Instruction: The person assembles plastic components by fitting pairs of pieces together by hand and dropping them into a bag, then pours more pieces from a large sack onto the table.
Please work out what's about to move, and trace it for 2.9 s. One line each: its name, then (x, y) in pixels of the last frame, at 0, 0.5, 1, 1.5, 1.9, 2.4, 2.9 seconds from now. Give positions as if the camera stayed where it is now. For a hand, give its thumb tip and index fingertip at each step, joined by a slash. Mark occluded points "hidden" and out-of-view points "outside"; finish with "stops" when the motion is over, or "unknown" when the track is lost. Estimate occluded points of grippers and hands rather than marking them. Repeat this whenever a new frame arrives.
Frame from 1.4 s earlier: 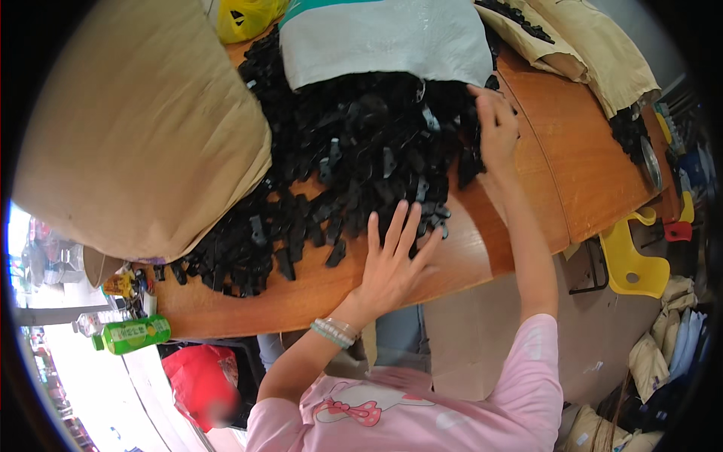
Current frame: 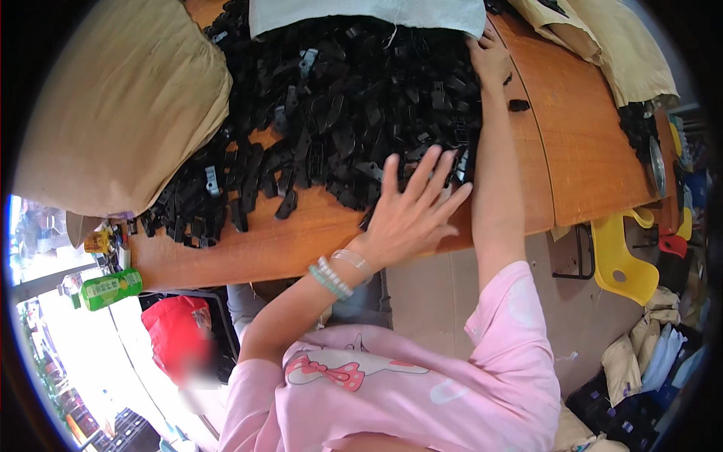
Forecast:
black plastic buckle frame: hidden hidden hidden hidden (250, 243) (241, 262) (244, 272)
black plastic insert piece: hidden hidden hidden hidden (278, 236) (267, 248) (270, 261)
small black plastic piece: (519, 105) (519, 105) (501, 118) hidden hidden hidden hidden
left hand: (445, 229)/(461, 190) (412, 219)/(409, 185) (406, 225)/(418, 204) (246, 235)/(235, 231) (249, 252)/(247, 246) (245, 274)/(233, 254) (253, 280)/(241, 256)
right hand: (466, 37)/(471, 34) (434, 52)/(441, 52) (501, 116)/(502, 96) (363, 211)/(372, 184) (288, 252)/(276, 228) (277, 260)/(269, 244) (274, 270)/(261, 251)

